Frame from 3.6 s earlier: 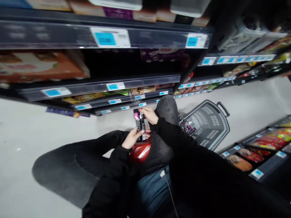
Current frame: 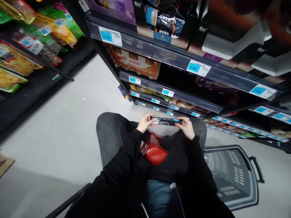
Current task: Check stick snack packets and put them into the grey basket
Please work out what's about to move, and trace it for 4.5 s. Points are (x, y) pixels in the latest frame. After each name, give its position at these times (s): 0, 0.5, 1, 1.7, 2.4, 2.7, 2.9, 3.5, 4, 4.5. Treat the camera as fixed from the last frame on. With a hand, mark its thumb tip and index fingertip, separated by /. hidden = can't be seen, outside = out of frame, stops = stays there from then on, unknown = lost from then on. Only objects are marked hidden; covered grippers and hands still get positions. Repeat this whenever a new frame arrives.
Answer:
black and blue stick packet: (166, 122) (165, 122) (166, 123) (167, 125) (165, 129) (167, 123) (166, 121) (166, 124) (165, 124) (168, 122)
left hand: (157, 119)/(157, 115) (159, 126)/(160, 120) (159, 127)/(163, 121) (160, 127)/(163, 125) (161, 124)/(161, 115) (169, 129)/(167, 116) (165, 127)/(166, 117) (164, 127)/(165, 122) (165, 124)/(165, 120) (165, 127)/(166, 123)
right hand: (176, 123)/(176, 119) (175, 124)/(175, 120) (175, 124)/(175, 124) (176, 124)/(173, 125) (167, 132)/(167, 130) (165, 124)/(168, 124) (167, 122)/(169, 120) (172, 121)/(174, 117) stops

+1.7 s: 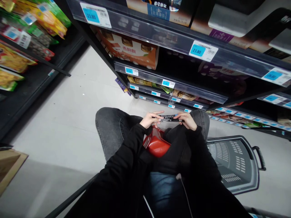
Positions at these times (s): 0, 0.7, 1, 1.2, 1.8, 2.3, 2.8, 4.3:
left hand: (161, 121)/(164, 118) (162, 118)/(161, 108) (170, 123)/(167, 109) (166, 120)/(167, 110) (165, 121)/(166, 116) (165, 117)/(166, 113) (165, 121)/(167, 116) (164, 119)/(163, 118)
right hand: (178, 117)/(175, 118) (168, 125)/(168, 124) (166, 117)/(169, 117) (168, 115)/(170, 113) (173, 114)/(175, 110) (172, 113)/(173, 112) (174, 112)/(174, 111) (167, 117)/(167, 114)

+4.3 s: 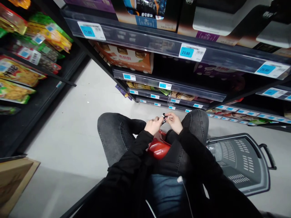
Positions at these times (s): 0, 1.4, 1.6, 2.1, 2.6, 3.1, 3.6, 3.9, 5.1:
black and blue stick packet: (164, 119) (163, 131) (164, 132) (164, 134) (166, 126) (159, 119) (158, 119) (158, 119) (155, 113)
left hand: (162, 121)/(161, 120) (167, 124)/(165, 124) (168, 127)/(166, 125) (168, 132)/(165, 129) (165, 121)/(165, 120) (157, 115)/(157, 114) (154, 113)/(154, 112) (155, 114)/(155, 112) (149, 112)/(145, 112)
right hand: (165, 118)/(165, 116) (164, 118)/(165, 116) (165, 117)/(166, 117) (163, 120)/(164, 120) (163, 119)/(164, 111) (160, 122)/(161, 122) (162, 127)/(159, 123) (163, 129)/(160, 127) (167, 117)/(169, 114)

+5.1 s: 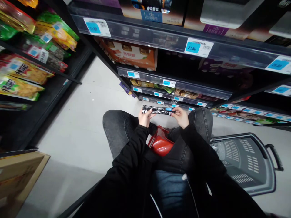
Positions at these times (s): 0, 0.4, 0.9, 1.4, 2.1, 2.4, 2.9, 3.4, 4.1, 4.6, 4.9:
black and blue stick packet: (158, 110) (159, 111) (160, 112) (164, 120) (166, 123) (164, 123) (169, 120) (170, 121) (173, 114) (173, 113) (173, 117)
left hand: (153, 109)/(149, 109) (153, 109)/(149, 109) (154, 110)/(151, 110) (165, 125)/(164, 122) (171, 119)/(171, 120) (170, 118)/(169, 118) (172, 124)/(172, 119) (171, 131)/(173, 121) (169, 123)/(169, 119) (162, 116)/(167, 117) (167, 125)/(168, 124)
right hand: (171, 114)/(172, 112) (170, 114)/(172, 111) (170, 113)/(173, 113) (171, 115)/(173, 110) (174, 110)/(172, 112) (168, 116)/(169, 112) (176, 109)/(176, 108) (179, 107)/(177, 108) (188, 104)/(187, 106) (188, 103)/(186, 103) (188, 104)/(182, 106)

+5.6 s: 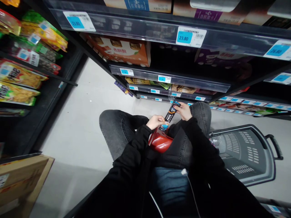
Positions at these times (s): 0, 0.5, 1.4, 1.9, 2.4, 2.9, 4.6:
black and blue stick packet: (170, 116) (170, 115) (175, 113) (250, 147) hidden hidden hidden
left hand: (169, 123)/(164, 123) (167, 124)/(166, 123) (159, 114)/(158, 111) (161, 118)/(161, 117) (160, 124)/(158, 122) (159, 125)/(158, 122) (157, 110)/(161, 105)
right hand: (173, 106)/(174, 104) (174, 105)/(175, 103) (190, 106)/(192, 108) (263, 155)/(265, 156) unknown

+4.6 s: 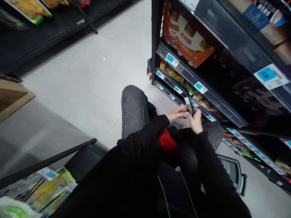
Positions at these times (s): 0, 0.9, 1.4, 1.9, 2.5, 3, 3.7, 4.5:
black and blue stick packet: hidden (186, 116) (188, 114) (187, 113) (187, 113) (186, 114) (181, 125) (181, 113)
left hand: (189, 114)/(192, 110) (187, 120)/(188, 111) (185, 116)/(187, 110) (184, 115)/(185, 109) (184, 115)/(186, 113) (185, 112)/(186, 108) (188, 122)/(184, 120) (184, 108)/(181, 108)

